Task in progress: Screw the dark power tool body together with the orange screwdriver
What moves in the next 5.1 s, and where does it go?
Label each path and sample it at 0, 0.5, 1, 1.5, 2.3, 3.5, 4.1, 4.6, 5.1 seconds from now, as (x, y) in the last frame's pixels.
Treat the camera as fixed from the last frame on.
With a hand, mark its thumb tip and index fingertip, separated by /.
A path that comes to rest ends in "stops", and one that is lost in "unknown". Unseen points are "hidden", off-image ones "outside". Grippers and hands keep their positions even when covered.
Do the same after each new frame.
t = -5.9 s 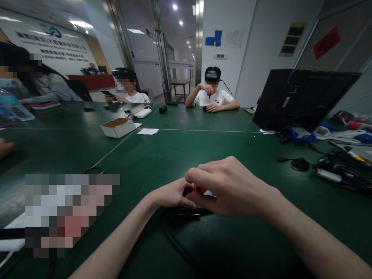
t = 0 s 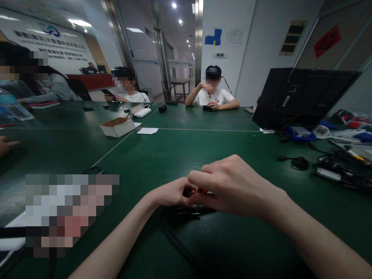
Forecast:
orange and black screwdriver: (199, 190) (205, 182) (208, 183) (208, 185) (206, 187) (205, 191) (207, 187) (206, 187) (204, 185)
right hand: (193, 197)/(197, 189) (200, 189)/(201, 185) (210, 190)/(207, 189) (210, 194)/(207, 191) (201, 193)/(203, 188) (200, 198)/(203, 190) (201, 193)/(207, 189) (203, 192)/(204, 190) (206, 193)/(202, 188)

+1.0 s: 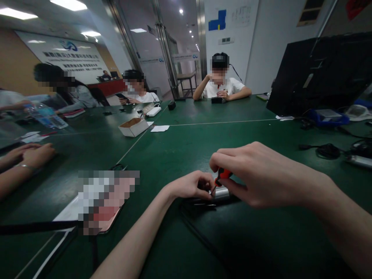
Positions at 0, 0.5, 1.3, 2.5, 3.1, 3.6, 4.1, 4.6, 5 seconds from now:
orange and black screwdriver: (223, 174) (223, 175) (221, 177) (221, 181) (222, 178) (221, 177) (219, 176) (220, 176) (222, 176)
right hand: (225, 180)/(222, 179) (225, 184)/(222, 181) (216, 184)/(217, 179) (216, 188)/(218, 180) (216, 184)/(222, 180) (218, 183)/(219, 180) (221, 183)/(216, 178) (221, 184)/(216, 176) (217, 183)/(219, 178)

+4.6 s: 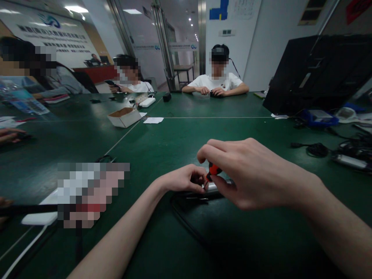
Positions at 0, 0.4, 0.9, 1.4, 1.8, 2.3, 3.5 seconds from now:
right hand: (214, 178)/(209, 170) (209, 177)/(213, 172) (212, 176)/(210, 172) (217, 177)/(211, 171) (210, 178)/(214, 173) (208, 179)/(215, 172) (209, 185)/(211, 175)

